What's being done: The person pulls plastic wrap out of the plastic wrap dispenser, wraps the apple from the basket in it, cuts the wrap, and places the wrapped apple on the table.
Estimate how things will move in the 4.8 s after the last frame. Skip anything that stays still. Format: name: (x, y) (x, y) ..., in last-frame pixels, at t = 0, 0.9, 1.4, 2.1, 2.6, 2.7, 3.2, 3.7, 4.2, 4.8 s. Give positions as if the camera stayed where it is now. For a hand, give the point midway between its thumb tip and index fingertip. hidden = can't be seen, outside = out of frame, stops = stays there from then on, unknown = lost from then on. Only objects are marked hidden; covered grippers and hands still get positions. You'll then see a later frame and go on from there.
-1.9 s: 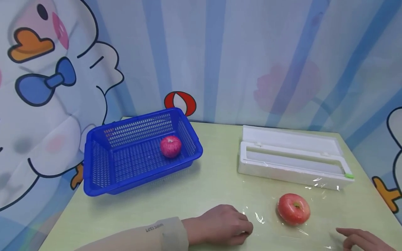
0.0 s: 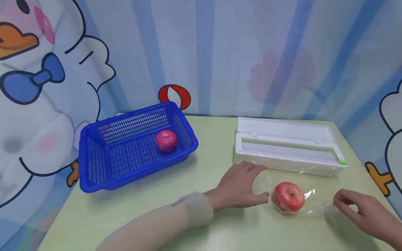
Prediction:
clear plastic wrap sheet: (294, 193) (297, 192) (298, 190) (303, 192) (304, 191) (304, 191) (302, 190) (295, 185) stops
left hand: (261, 176) (267, 193) (269, 184) (274, 189) (273, 191) (274, 189) (272, 190) (273, 188) (269, 188) (283, 199)
right hand: (321, 197) (323, 196) (318, 193) (329, 198) (330, 197) (328, 195) (322, 185) (294, 201) (292, 200) (290, 200)

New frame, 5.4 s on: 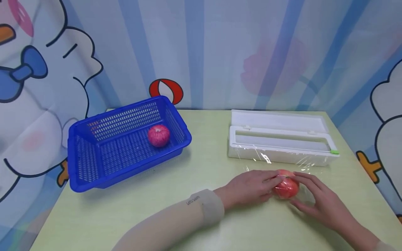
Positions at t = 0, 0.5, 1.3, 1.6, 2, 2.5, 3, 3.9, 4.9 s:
red-yellow apple: (286, 184) (283, 179) (282, 172) (282, 170) (283, 168) (285, 165) (285, 163) (288, 158) (289, 152)
clear plastic wrap sheet: (285, 173) (283, 172) (285, 167) (285, 165) (286, 164) (286, 162) (286, 160) (290, 156) (291, 152)
left hand: (271, 182) (271, 175) (272, 168) (273, 167) (274, 165) (276, 164) (275, 158) (278, 155) (280, 146)
right hand: (282, 186) (280, 177) (277, 169) (277, 168) (277, 164) (282, 164) (279, 161) (279, 156) (280, 150)

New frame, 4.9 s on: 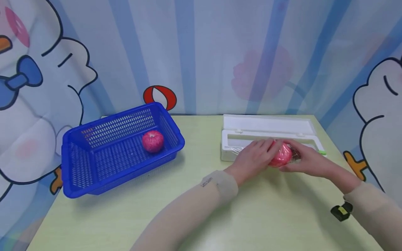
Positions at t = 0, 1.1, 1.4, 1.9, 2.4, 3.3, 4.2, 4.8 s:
red-yellow apple: (280, 153) (278, 150) (279, 147) (280, 138) (283, 128) (289, 114) (297, 98) (303, 93)
clear plastic wrap sheet: (281, 153) (278, 150) (279, 147) (280, 140) (283, 130) (288, 118) (296, 103) (302, 98)
left hand: (270, 148) (269, 149) (269, 145) (270, 137) (272, 128) (277, 116) (285, 102) (289, 98)
right hand: (271, 152) (277, 150) (277, 146) (278, 139) (280, 130) (286, 117) (296, 103) (302, 96)

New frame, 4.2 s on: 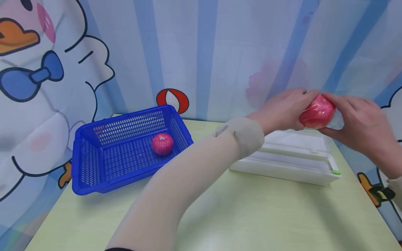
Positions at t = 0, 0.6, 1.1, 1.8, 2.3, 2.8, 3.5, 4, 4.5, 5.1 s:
red-yellow apple: (317, 112) (324, 107) (329, 104) (337, 136) (331, 185) (312, 217) (293, 220) (288, 217) (288, 215) (288, 207)
clear plastic wrap sheet: (315, 116) (322, 112) (327, 108) (335, 138) (329, 183) (308, 208) (293, 210) (288, 207) (285, 205) (281, 200)
left hand: (303, 115) (309, 111) (314, 107) (321, 140) (313, 183) (297, 211) (285, 213) (279, 207) (263, 202) (251, 195)
right hand: (314, 116) (322, 109) (326, 106) (324, 133) (323, 183) (305, 215) (289, 214) (286, 213) (286, 210) (283, 204)

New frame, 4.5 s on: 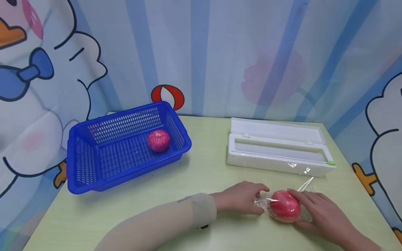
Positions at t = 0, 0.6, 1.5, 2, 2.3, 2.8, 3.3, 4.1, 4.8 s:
red-yellow apple: (285, 206) (284, 199) (281, 189) (280, 186) (280, 183) (282, 180) (284, 179) (287, 177) (288, 172)
clear plastic wrap sheet: (281, 197) (278, 192) (281, 184) (281, 182) (281, 179) (284, 177) (287, 177) (289, 176) (289, 171)
left hand: (260, 195) (248, 189) (271, 185) (272, 182) (274, 178) (277, 175) (275, 175) (278, 173) (279, 170)
right hand: (282, 202) (279, 196) (276, 188) (278, 182) (275, 180) (276, 174) (280, 170) (283, 167) (282, 170)

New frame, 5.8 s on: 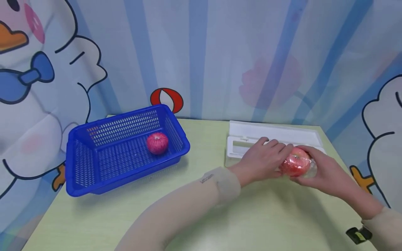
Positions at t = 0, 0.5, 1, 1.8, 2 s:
red-yellow apple: (295, 162) (302, 144) (308, 134) (313, 143) (311, 154)
clear plastic wrap sheet: (298, 163) (305, 146) (310, 135) (315, 144) (313, 156)
left hand: (280, 158) (286, 142) (290, 133) (294, 139) (292, 152)
right hand: (285, 161) (293, 146) (298, 136) (302, 143) (299, 154)

